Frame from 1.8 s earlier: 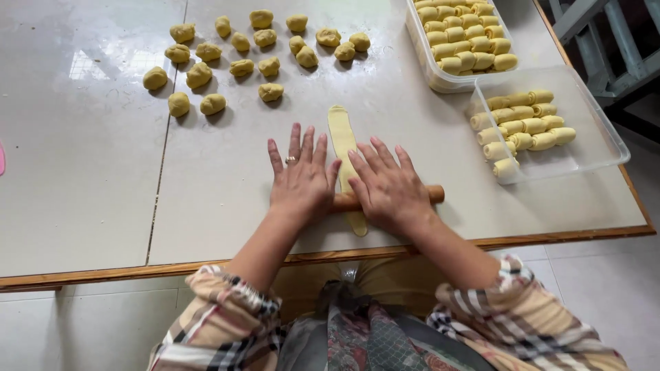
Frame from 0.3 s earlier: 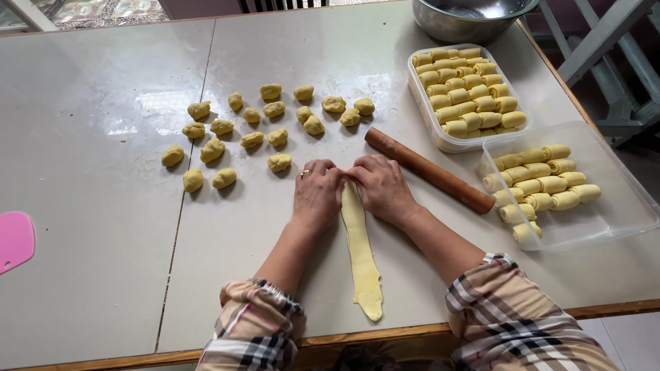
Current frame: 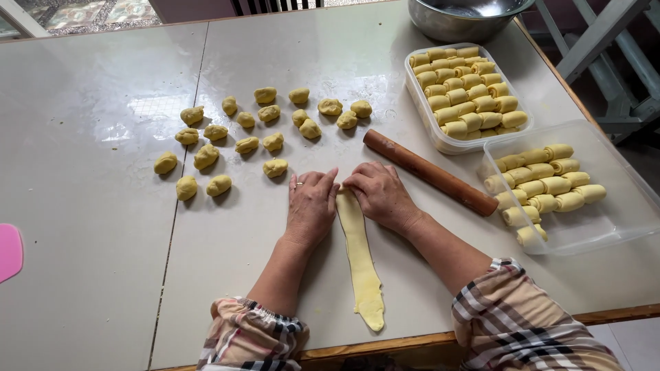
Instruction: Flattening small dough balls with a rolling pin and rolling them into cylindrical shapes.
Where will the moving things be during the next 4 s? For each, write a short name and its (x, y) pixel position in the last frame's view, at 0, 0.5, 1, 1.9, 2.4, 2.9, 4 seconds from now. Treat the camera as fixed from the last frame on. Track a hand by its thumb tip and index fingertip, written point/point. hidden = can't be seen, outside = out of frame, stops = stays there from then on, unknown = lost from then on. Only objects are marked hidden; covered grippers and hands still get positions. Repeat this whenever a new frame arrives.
yellow dough piece: (359, 256) (358, 254) (360, 258) (363, 273) (365, 284) (366, 291) (381, 333)
left hand: (339, 186)/(337, 172) (343, 198)/(341, 194) (348, 211)/(343, 198) (354, 242)/(350, 236) (360, 270)/(354, 255) (369, 298)/(359, 269) (378, 349)/(371, 326)
right hand: (349, 188)/(348, 187) (349, 193)/(350, 184) (351, 204)/(356, 202) (357, 249)/(360, 230) (362, 269)/(360, 251) (370, 292)/(366, 276) (390, 350)/(378, 327)

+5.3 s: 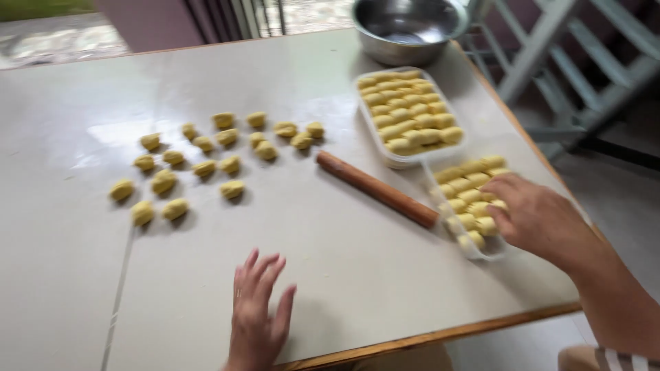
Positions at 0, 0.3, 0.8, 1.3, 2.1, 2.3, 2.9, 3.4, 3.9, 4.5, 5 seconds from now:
wooden rolling pin: (376, 189) (379, 188) (387, 237) (383, 244) (363, 272) (354, 269) (349, 245) (344, 236) (347, 219) (336, 208) (334, 195)
yellow dough piece: (232, 190) (236, 189) (307, 268) (305, 266) (305, 272) (307, 268) (311, 258) (311, 257) (313, 252) (305, 248) (310, 242)
left hand: (290, 289)/(284, 263) (246, 193)/(235, 173) (339, 274)/(308, 259) (336, 259)/(301, 224) (216, 251)/(219, 190) (309, 249)/(298, 217) (291, 209)/(270, 191) (303, 218)/(289, 197) (288, 177)/(269, 164) (250, 155)/(226, 132) (296, 164)/(275, 148)
right hand: (494, 210)/(483, 190) (370, 201)/(364, 172) (388, 251)/(374, 220) (388, 258)/(369, 225) (346, 282)/(329, 259) (334, 281)/(314, 256) (316, 231)/(314, 212) (315, 241)/(314, 213) (311, 201)/(311, 177) (312, 213)/(308, 191) (302, 183)/(309, 169)

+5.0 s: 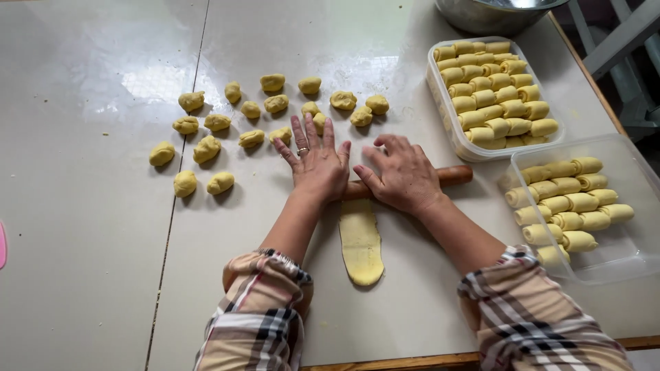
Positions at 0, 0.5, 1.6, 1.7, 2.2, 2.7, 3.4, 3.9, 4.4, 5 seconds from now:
wooden rolling pin: (390, 183) (400, 248) outside outside (392, 272) (397, 302) (402, 331) outside (400, 273) (388, 208)
yellow dough piece: (360, 233) (356, 235) (361, 265) (363, 271) (361, 253) (358, 251) (359, 252) (361, 270) (363, 261) (361, 255)
left hand: (351, 143)/(327, 121) (326, 177)/(306, 139) (383, 336)/(359, 273) (370, 325)/(345, 251) (360, 188)/(340, 162) (371, 255)/(343, 212) (362, 241)/(340, 210) (358, 335)/(332, 263) (362, 233)/(338, 195) (340, 152)/(313, 129)
right hand: (359, 168)/(365, 151) (361, 238)/(376, 226) (393, 334)/(378, 305) (399, 319)/(380, 295) (356, 209)/(357, 196) (364, 259)/(358, 226) (360, 261)/(360, 230) (371, 339)/(368, 305) (360, 241)/(362, 203) (350, 170)/(351, 139)

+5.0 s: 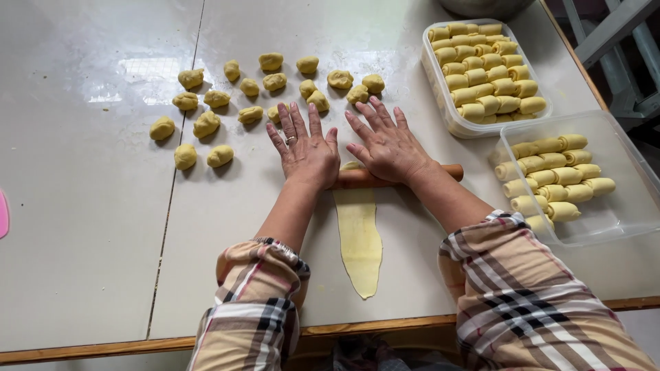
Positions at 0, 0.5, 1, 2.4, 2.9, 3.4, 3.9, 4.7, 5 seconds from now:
wooden rolling pin: (384, 176) (382, 165) (378, 144) (413, 135) stops
left hand: (337, 130)/(312, 108) (346, 136)/(323, 112) (319, 104)/(294, 79) (337, 172)/(338, 164) (342, 178)/(342, 170) (339, 184)/(338, 180) (340, 189)/(340, 175) (345, 204)/(340, 198) (343, 212)/(340, 197)
right hand: (347, 147)/(348, 118) (349, 155)/(347, 136) (350, 161)/(358, 145) (371, 168)/(349, 149) (371, 176)/(347, 164) (355, 173)/(352, 169) (359, 182)/(359, 174) (354, 211)/(351, 188) (356, 218)/(353, 195)

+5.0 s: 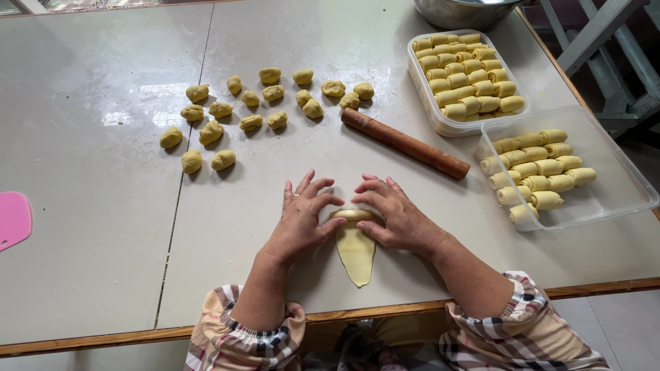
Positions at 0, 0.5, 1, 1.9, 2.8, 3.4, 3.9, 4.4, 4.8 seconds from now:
wooden rolling pin: (404, 142) (404, 142) (404, 142) (404, 142) (402, 146) (398, 219) (382, 202) (372, 186) (374, 172)
yellow dough piece: (355, 242) (356, 243) (357, 246) (357, 264) (344, 225) (344, 225) (349, 220) (345, 213) (346, 210)
left hand: (345, 222)/(342, 208) (347, 226)/(344, 219) (353, 245)/(347, 228) (304, 244)/(317, 238) (299, 247)/(297, 233) (301, 236)/(296, 214) (334, 190)/(316, 172) (334, 159)/(309, 141) (334, 152)/(315, 139)
right hand: (357, 227)/(353, 205) (360, 225)/(357, 217) (359, 249)/(357, 227) (328, 223)/(328, 207) (389, 152)/(396, 122) (400, 226)/(372, 209) (362, 206)/(357, 193) (356, 175)/(350, 144) (349, 177)/(354, 156)

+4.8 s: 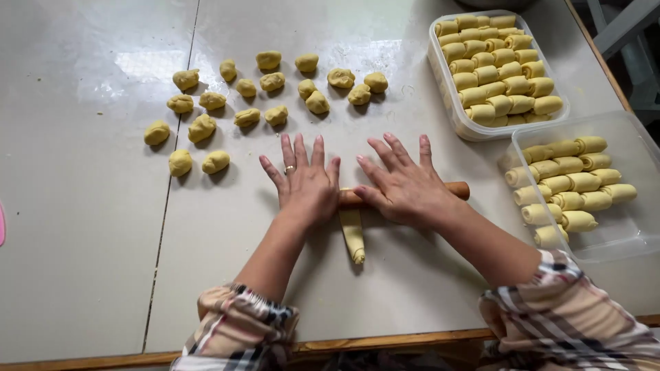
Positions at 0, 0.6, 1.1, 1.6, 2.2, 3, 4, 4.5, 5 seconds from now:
wooden rolling pin: (388, 195) (387, 188) (388, 235) (391, 284) (396, 294) (383, 253) (403, 315) (401, 282) (383, 220)
yellow dough piece: (352, 226) (350, 224) (350, 222) (348, 236) (349, 242) (358, 257) (354, 261) (358, 278) (358, 258)
left hand: (340, 159)/(318, 141) (307, 127)/(285, 96) (344, 189)/(329, 167) (363, 302)/(333, 243) (352, 230)/(330, 200) (348, 189)/(325, 160) (372, 311)/(339, 262) (349, 307)/(329, 243) (357, 202)/(329, 169)
right hand: (356, 189)/(362, 161) (366, 202)/(367, 173) (354, 211)/(353, 194) (363, 309)/(360, 261) (355, 263)/(359, 228) (354, 216)/(350, 189) (361, 333)/(361, 279) (389, 278)/(368, 259) (347, 204)/(344, 171)

